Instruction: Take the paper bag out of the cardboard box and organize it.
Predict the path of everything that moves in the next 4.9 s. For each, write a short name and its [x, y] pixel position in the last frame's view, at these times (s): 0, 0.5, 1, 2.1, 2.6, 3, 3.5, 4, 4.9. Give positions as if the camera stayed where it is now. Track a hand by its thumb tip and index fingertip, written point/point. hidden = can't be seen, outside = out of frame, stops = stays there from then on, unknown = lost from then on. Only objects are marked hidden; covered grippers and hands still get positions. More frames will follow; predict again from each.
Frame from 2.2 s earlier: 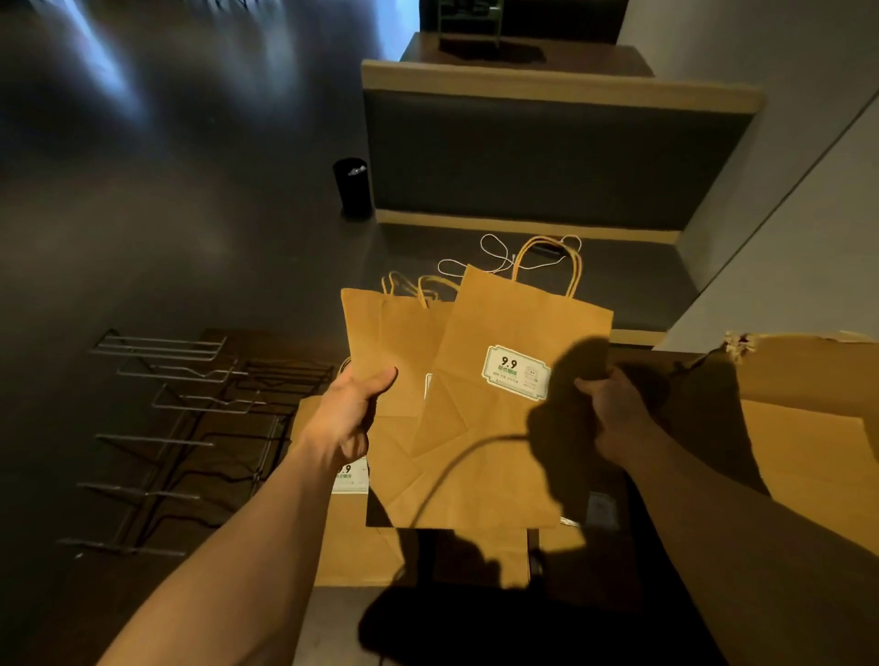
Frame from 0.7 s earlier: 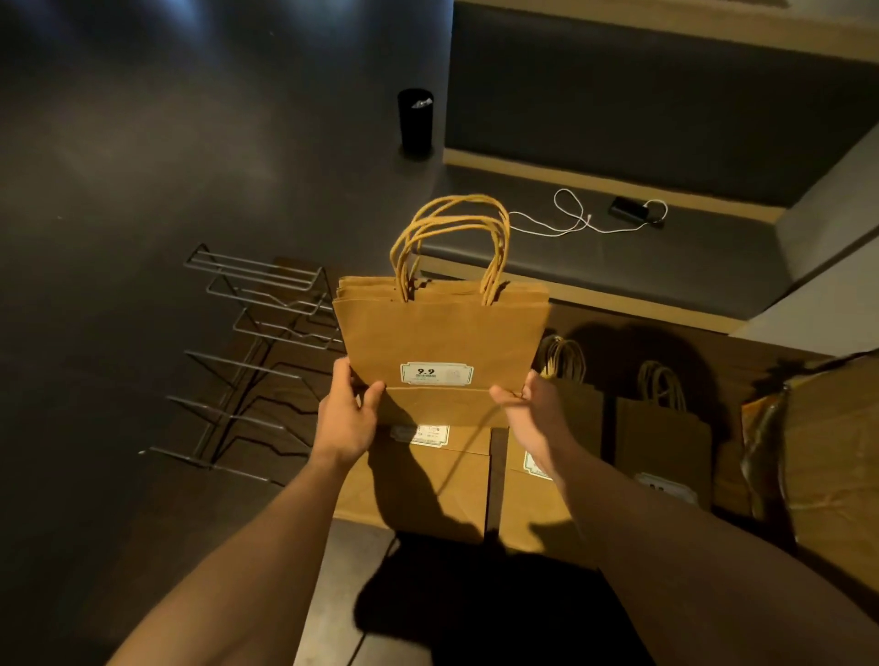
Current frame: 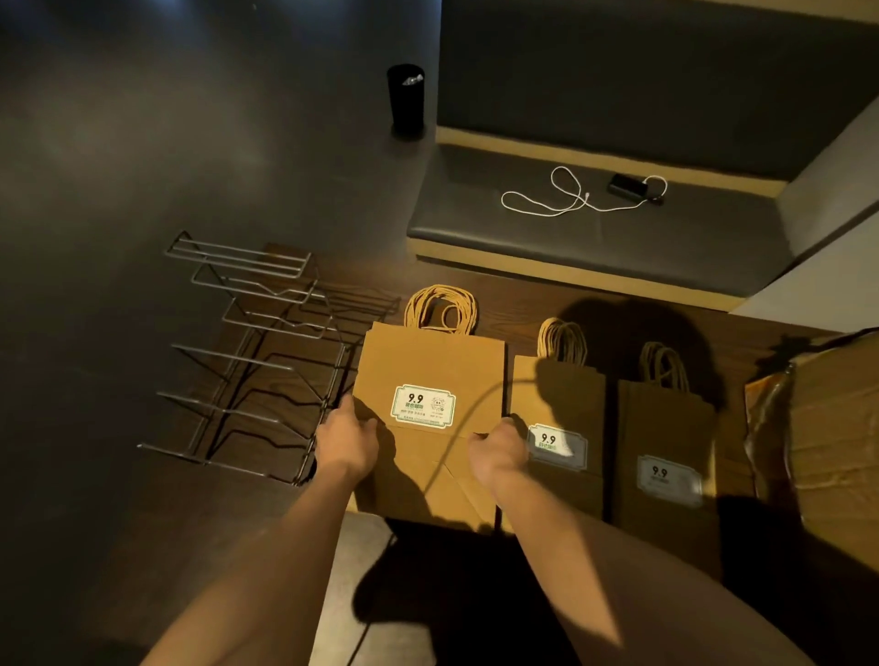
bunch of wide brown paper bags: [429, 423] [421, 423] [419, 423] [469, 481] stops
bunch of wide brown paper bags: outside outside outside outside outside outside outside outside [604, 382]
left hand: [370, 421]/[352, 402] [367, 438]/[349, 411] [367, 434]/[354, 413] outside outside/[865, 393] unknown
right hand: [477, 433]/[502, 422] [485, 445]/[499, 418] [484, 440]/[489, 435] outside outside outside outside outside [762, 345]/[749, 342]

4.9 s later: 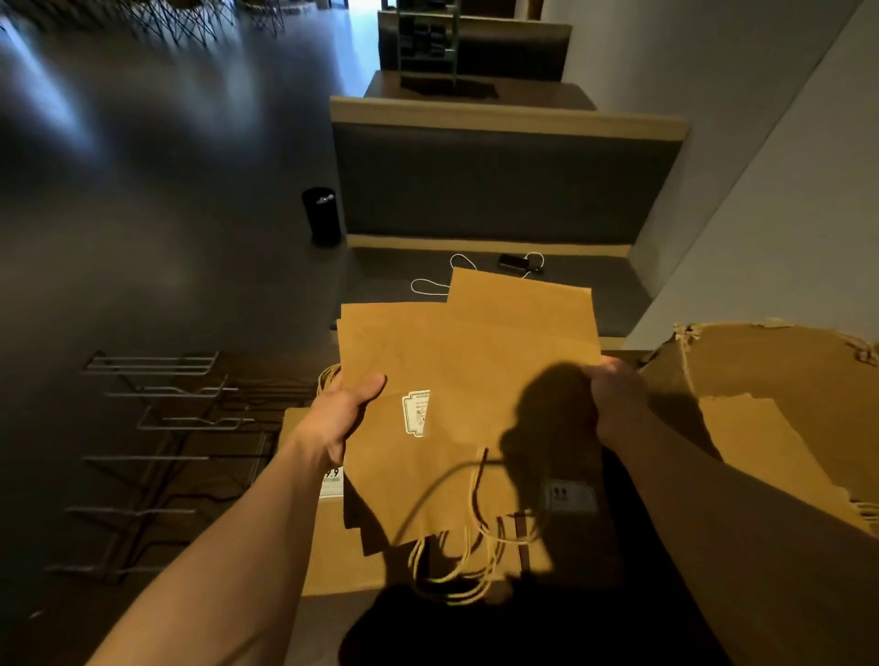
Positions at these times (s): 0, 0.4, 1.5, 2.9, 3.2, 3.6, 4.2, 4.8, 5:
bunch of wide brown paper bags: [474, 412] [446, 399] [458, 412] [464, 318] [463, 410] [479, 371] [460, 404] [466, 394] [463, 395]
left hand: [386, 377]/[383, 370] [378, 368]/[369, 364] [385, 353]/[401, 362] [266, 318]/[351, 307] [405, 351]/[408, 387] [420, 394]/[409, 390] [398, 380]/[406, 374] [359, 361]/[368, 355] [370, 357]/[406, 381]
right hand: [579, 362]/[576, 363] [529, 385]/[525, 369] [502, 385]/[499, 371] [532, 352]/[531, 328] [535, 376]/[515, 340] [564, 325]/[564, 318] [513, 388]/[506, 382] [534, 385]/[530, 373] [520, 382]/[509, 365]

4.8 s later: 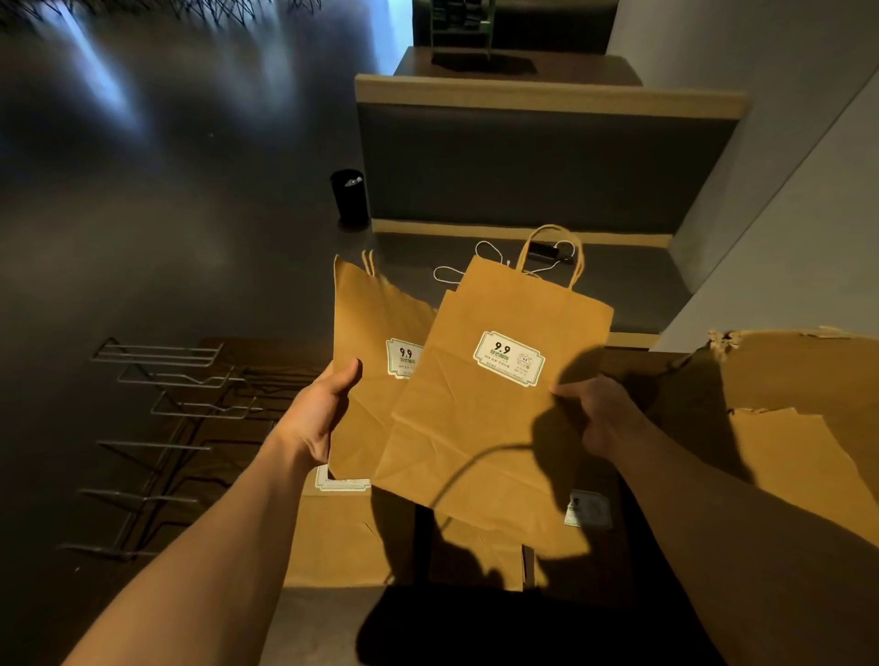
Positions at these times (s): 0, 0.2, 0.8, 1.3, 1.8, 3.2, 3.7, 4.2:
bunch of wide brown paper bags: [474, 398] [470, 400] [408, 348] [361, 411] [367, 451] [318, 448] stops
left hand: [362, 360]/[373, 353] [372, 357]/[409, 382] [331, 413]/[331, 391] [302, 460]/[290, 435] [295, 456]/[280, 437] [476, 392]/[483, 397] [838, 428]/[847, 432] [759, 489]/[723, 488]
right hand: [547, 393]/[544, 378] [532, 389]/[521, 369] [443, 382]/[442, 355] [396, 435]/[409, 405] [404, 457]/[414, 432] [506, 394]/[497, 393] [871, 446]/[848, 440] [871, 523]/outside

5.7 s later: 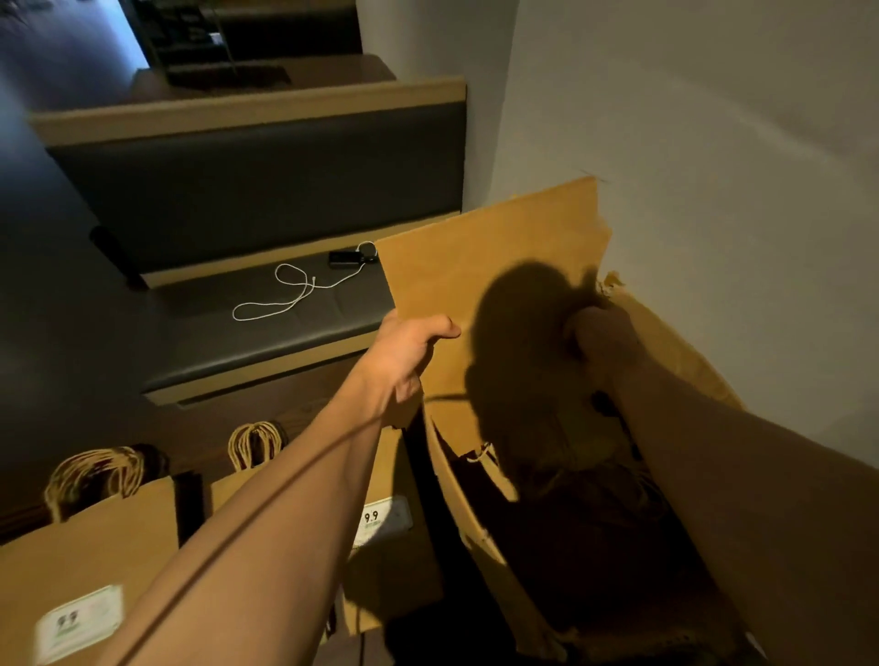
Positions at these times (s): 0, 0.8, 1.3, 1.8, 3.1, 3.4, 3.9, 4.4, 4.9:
bunch of wide brown paper bags: [501, 323] [369, 313] [269, 421] [162, 537] [10, 630] outside [15, 633] [8, 649] outside
bunch of narrow brown paper bags: hidden hidden hidden [160, 427] [183, 539] [157, 533] [183, 542] [230, 524] [190, 539]
left hand: [456, 324]/[437, 322] [323, 281]/[333, 267] unknown
right hand: [573, 333]/[559, 299] [457, 296]/[440, 267] unknown

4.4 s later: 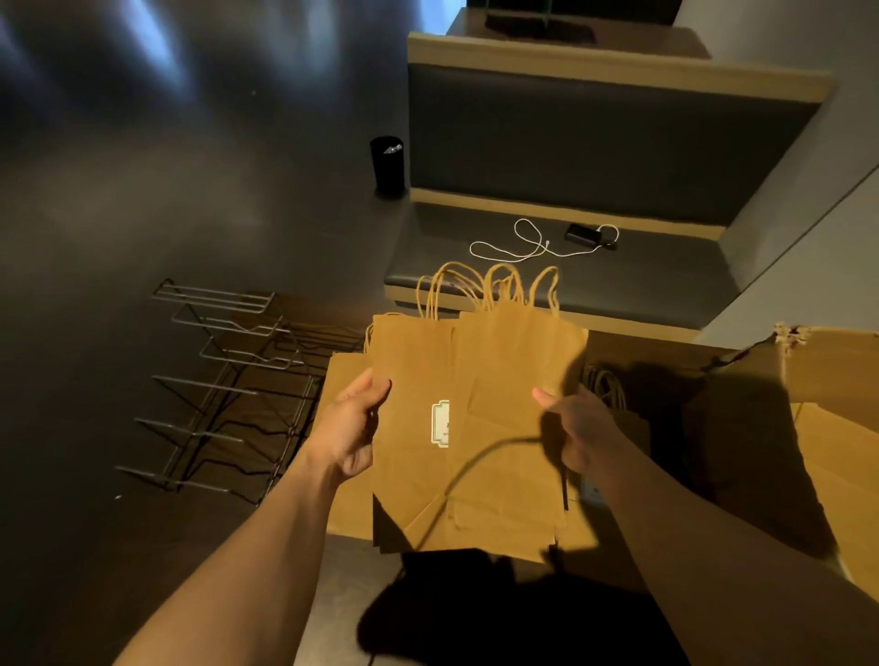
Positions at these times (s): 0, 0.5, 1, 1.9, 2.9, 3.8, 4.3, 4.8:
bunch of wide brown paper bags: [419, 433] [381, 423] [385, 426] [351, 438] stops
bunch of narrow brown paper bags: [515, 426] [475, 421] [465, 417] [418, 432] [518, 431] [553, 405] [554, 386] [540, 384]
left hand: [395, 380]/[403, 371] [345, 365]/[370, 361] [371, 379]/[368, 356] [347, 438]/[321, 402] [482, 405]/[450, 387] [580, 400]/[544, 389] [512, 415]/[517, 392] [505, 402]/[495, 389]
right hand: [530, 394]/[533, 379] [503, 383]/[502, 377] [497, 384]/[492, 380] [447, 409]/[464, 401] [558, 403]/[559, 395] [537, 370]/[532, 367] [566, 401]/[558, 398] [567, 399]/[566, 393]

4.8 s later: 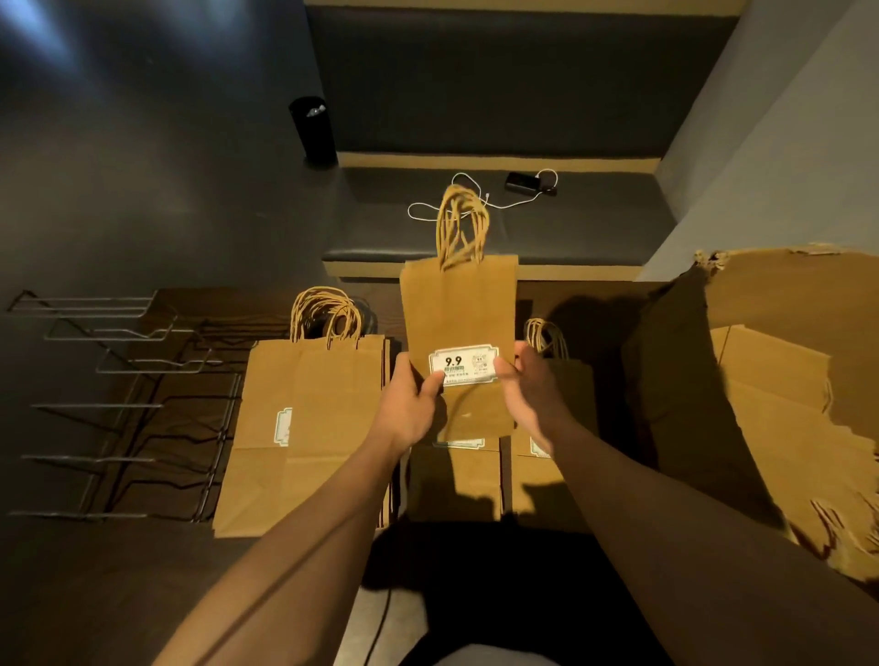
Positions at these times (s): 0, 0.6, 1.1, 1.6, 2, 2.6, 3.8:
bunch of narrow brown paper bags: [461, 350] [458, 424] [453, 423] [434, 417] stops
single narrow brown paper bag: [334, 419] [334, 419] [334, 419] [330, 431] [346, 414] [422, 380] [557, 437]
left hand: [440, 372]/[430, 359] [439, 423]/[423, 416] [415, 414]/[408, 404] [313, 458]/[288, 437] [319, 417]/[324, 420] [405, 383]/[407, 373] [525, 434]/[512, 429]
right hand: [501, 359]/[501, 353] [487, 440]/[495, 411] [477, 412]/[487, 386] [359, 450]/[378, 428] [387, 420]/[388, 414] [448, 373]/[461, 349] [594, 446]/[601, 429]

